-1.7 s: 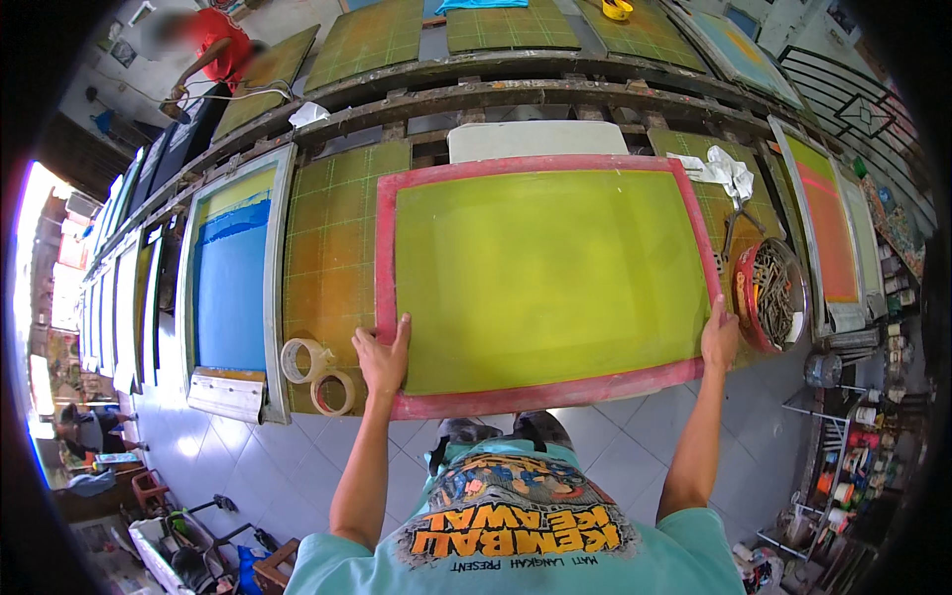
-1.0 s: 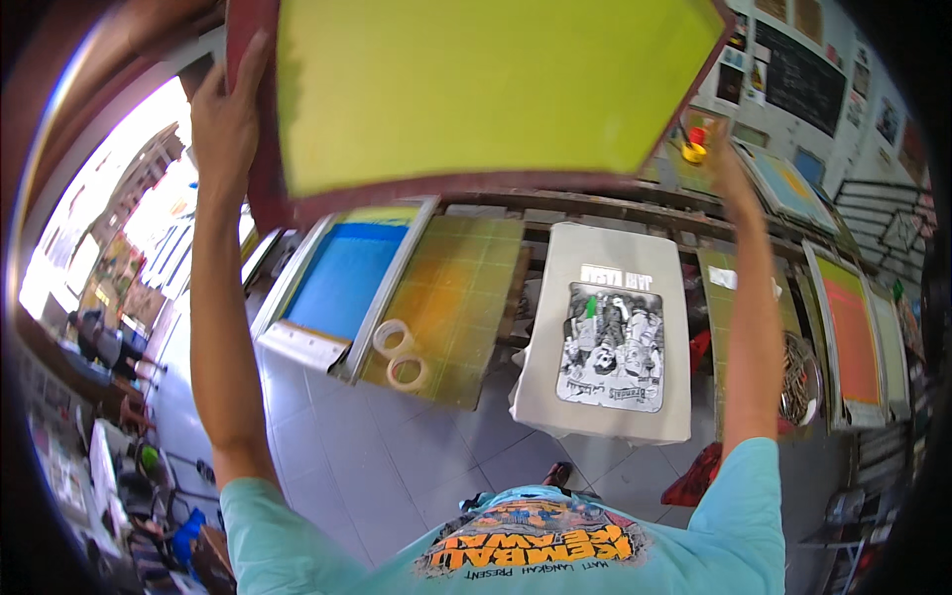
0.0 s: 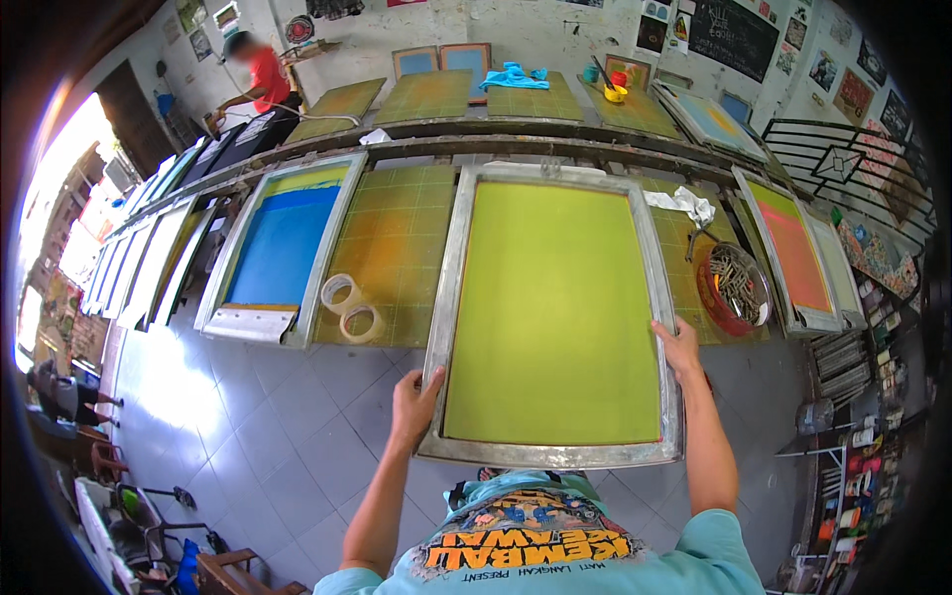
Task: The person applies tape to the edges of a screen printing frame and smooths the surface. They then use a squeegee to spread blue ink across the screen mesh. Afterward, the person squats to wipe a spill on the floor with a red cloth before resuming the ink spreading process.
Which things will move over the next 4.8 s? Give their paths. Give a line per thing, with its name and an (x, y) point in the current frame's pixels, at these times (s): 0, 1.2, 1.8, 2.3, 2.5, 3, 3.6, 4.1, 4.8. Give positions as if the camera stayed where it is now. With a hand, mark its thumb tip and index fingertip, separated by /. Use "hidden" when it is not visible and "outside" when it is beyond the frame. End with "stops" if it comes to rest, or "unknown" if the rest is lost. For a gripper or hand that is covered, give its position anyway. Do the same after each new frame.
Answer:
yellow mesh screen printing frame: (553, 305) (551, 270) (551, 276) (554, 268) (554, 268) (562, 253) stops
whitish tape roll: (341, 293) (341, 293) (341, 293) (341, 293) (341, 293) (341, 293) (350, 296) (497, 403) outside
tan tape roll: (360, 323) (360, 323) (360, 323) (360, 323) (360, 323) (360, 323) (360, 323) (493, 417) outside
left hand: (440, 367)/(427, 371) (462, 314)/(446, 323) (468, 304)/(465, 315) (555, 344)/(545, 304) (559, 348)/(550, 309) (387, 316)/(358, 300) (366, 322)/(360, 305) (491, 379)/(485, 369) outside
right hand: (651, 321)/(658, 316) (639, 272)/(653, 273) (649, 285)/(658, 278) (579, 337)/(583, 302) (572, 347)/(575, 310) (540, 313)/(545, 286) (384, 343)/(396, 318) (519, 394)/(501, 379) outside

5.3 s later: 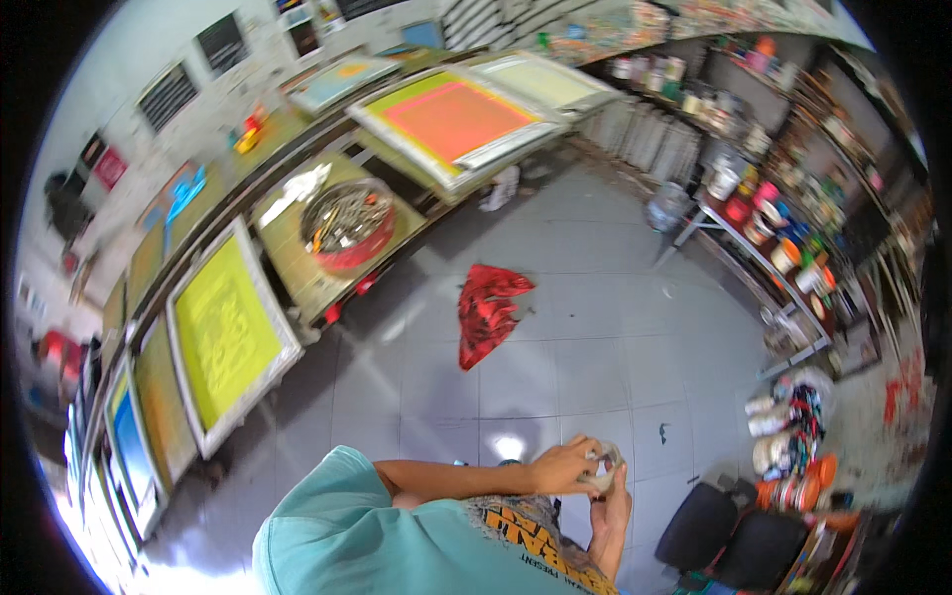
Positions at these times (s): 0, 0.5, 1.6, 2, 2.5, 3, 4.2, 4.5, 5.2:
whitish tape roll: (601, 458) (422, 227) hidden hidden hidden hidden hidden hidden hidden
tan tape roll: (598, 476) (432, 246) hidden hidden hidden hidden hidden hidden hidden
round red tin of tools: (348, 225) (348, 225) (366, 247) (357, 231) (363, 235) (396, 266) outside outside hidden
left hand: (593, 494)/(592, 474) (330, 307)/(325, 308) (321, 222)/(309, 216) (322, 219)/(317, 217) (323, 233)/(327, 238) (374, 253)/(383, 250) outside outside unknown
right hand: (624, 465)/(609, 459) (438, 261)/(438, 234) (404, 254)/(418, 253) (398, 249)/(419, 252) (388, 246)/(390, 244) (412, 302)/(432, 287) outside outside unknown

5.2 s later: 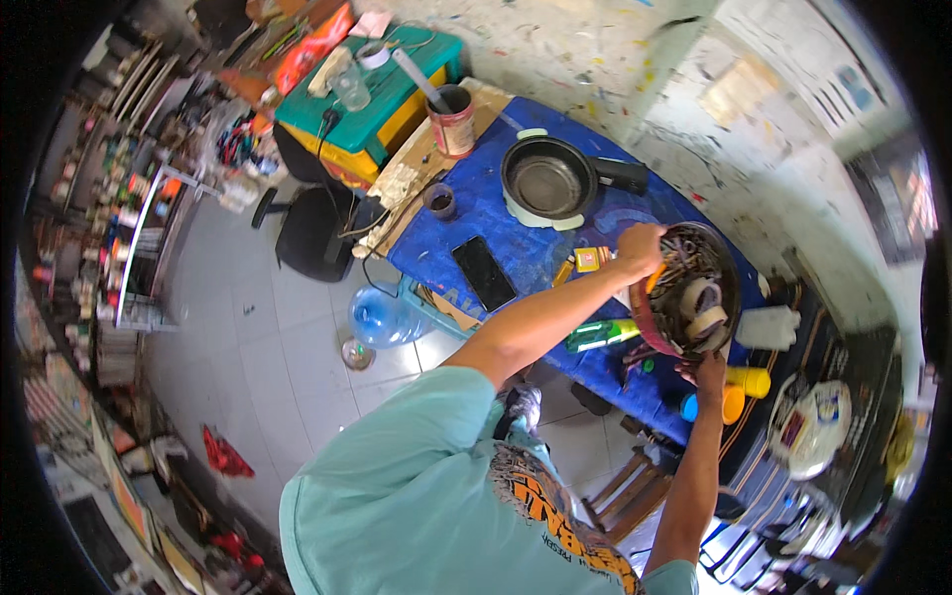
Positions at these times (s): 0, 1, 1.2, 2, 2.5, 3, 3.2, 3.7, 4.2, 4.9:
round red tin of tools: (686, 292) (681, 266) (681, 266) (681, 266) (681, 266) (681, 266) (681, 266) (681, 266) (681, 266) hidden
black smartphone: (483, 274) (483, 274) (477, 264) (462, 274) (450, 271) (455, 268) (488, 266) (486, 262) (486, 262) hidden
white charging cable: hidden (363, 231) (369, 230) (428, 285) (422, 278) (431, 277) (439, 268) (411, 265) (411, 265) hidden
left hand: (659, 249)/(665, 236) (405, 222)/(401, 223) (421, 197)/(414, 197) (421, 283)/(423, 278) (421, 279)/(424, 273) (435, 281)/(438, 273) (438, 265)/(431, 236) (304, 417)/(295, 417) (364, 558)/(370, 559) (305, 561)/(310, 561)
right hand: (707, 346)/(699, 344) (489, 330)/(509, 291) (468, 298)/(499, 255) (495, 262)/(487, 280) (483, 259)/(480, 277) (484, 252)/(489, 271) (503, 241)/(516, 276) (376, 388)/(390, 383) (413, 408)/(423, 395) (347, 421)/(356, 415)

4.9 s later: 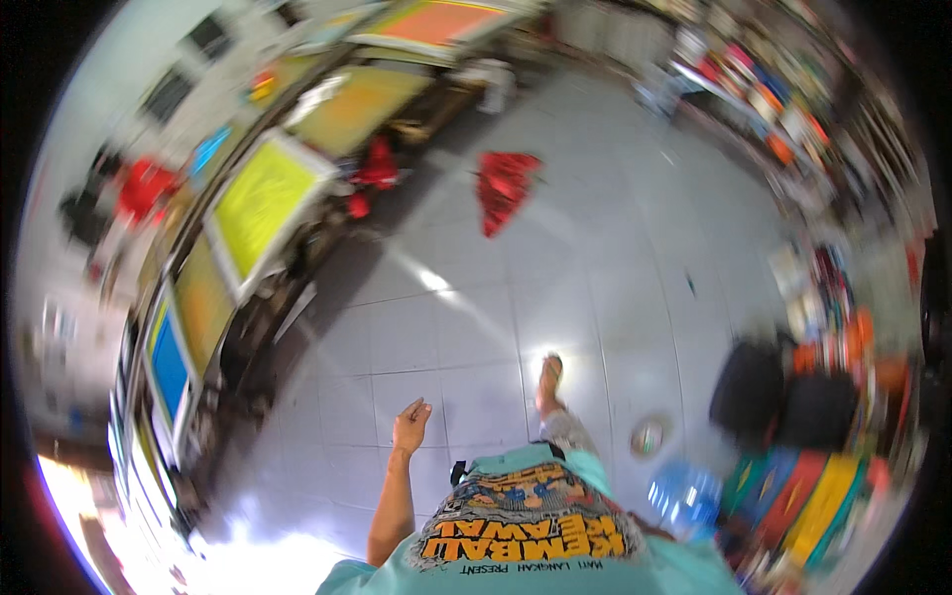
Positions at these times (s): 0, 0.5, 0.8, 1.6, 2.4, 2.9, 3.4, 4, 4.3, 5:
metal squeegee with blue ink: (180, 424) (180, 424) (180, 424) (180, 424) (180, 424) (174, 415) (140, 383) (152, 345) (153, 348) (149, 369)
left hand: (426, 412)/(417, 405) (439, 433)/(439, 445) (447, 380)/(447, 396) (535, 434)/(548, 436) (252, 491)/(255, 494) (191, 467)/(194, 472) (199, 456)/(206, 463) (197, 453)/(210, 454) stops
right hand: (619, 490)/(622, 498) (602, 217)/(603, 219) (578, 244)/(589, 242) (444, 260)/(441, 252) (209, 407)/(192, 397) (201, 401)/(195, 400) (159, 361)/(155, 363) (166, 327)/(163, 328) (168, 335)/(165, 331) (162, 358)/(172, 360)

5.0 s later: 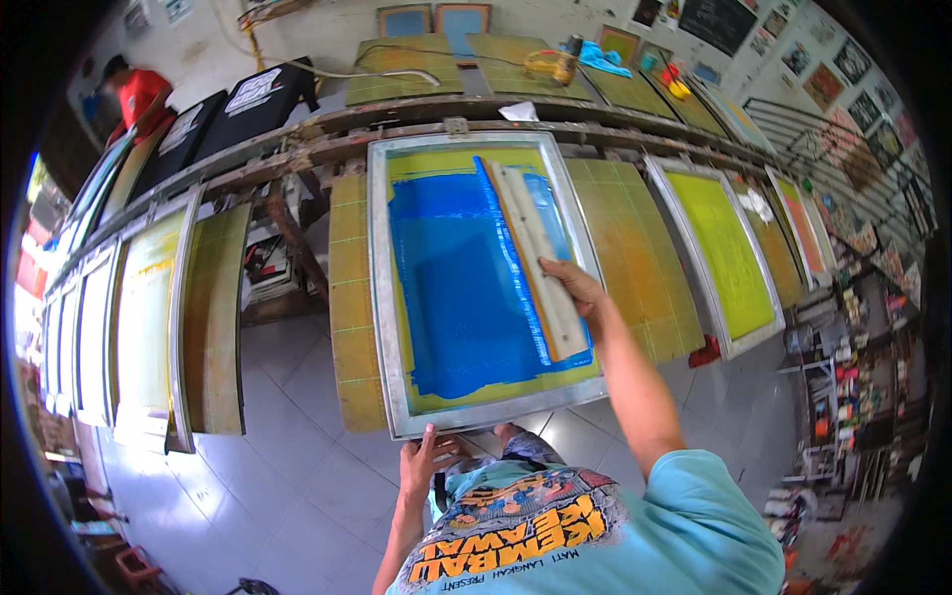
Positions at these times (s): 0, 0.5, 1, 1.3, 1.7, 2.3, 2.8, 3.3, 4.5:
metal squeegee with blue ink: (533, 262) (731, 346) (811, 374) (835, 341) (818, 273) (727, 191) (714, 195) (716, 195) (765, 331)
left hand: (430, 427)/(443, 439) (532, 444)/(527, 458) (658, 425)/(645, 434) (732, 373)/(723, 389) (737, 364)/(732, 385) (701, 369)/(685, 372) (705, 368)/(688, 372) (707, 365)/(689, 370) (699, 350)/(686, 349)
right hand: (539, 259)/(525, 268) (712, 336)/(696, 336) (802, 369)/(792, 368) (830, 327)/(823, 322) (813, 250)/(800, 247) (723, 198)/(721, 183) (711, 203)/(711, 194) (712, 197)/(710, 188) (750, 332)/(749, 328)

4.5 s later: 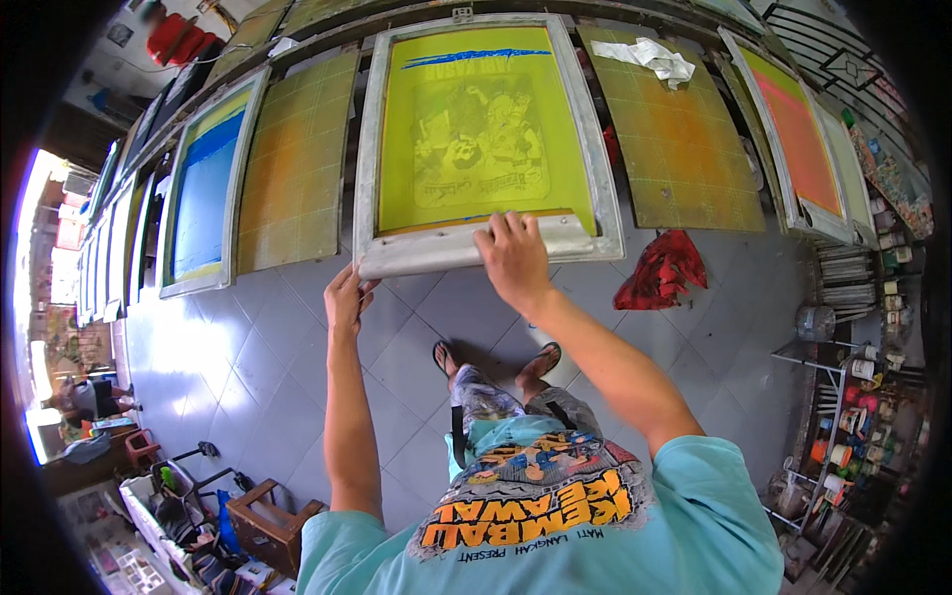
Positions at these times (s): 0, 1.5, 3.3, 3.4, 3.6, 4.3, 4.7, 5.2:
red cloth: (663, 272) (663, 272) (635, 304) (635, 304) (634, 307) stops
left hand: (362, 262)/(365, 259) (591, 317)/(585, 316) (630, 338)/(621, 330) (630, 338)/(622, 330) (634, 337)/(626, 329) (617, 306)/(627, 312) (627, 341)/(623, 341) (621, 332)/(612, 321)
right hand: (491, 249)/(487, 241) (668, 366)/(672, 352) (620, 363)/(616, 350) (620, 364)/(616, 350) (625, 365)/(623, 349) (623, 363)/(623, 360) stops

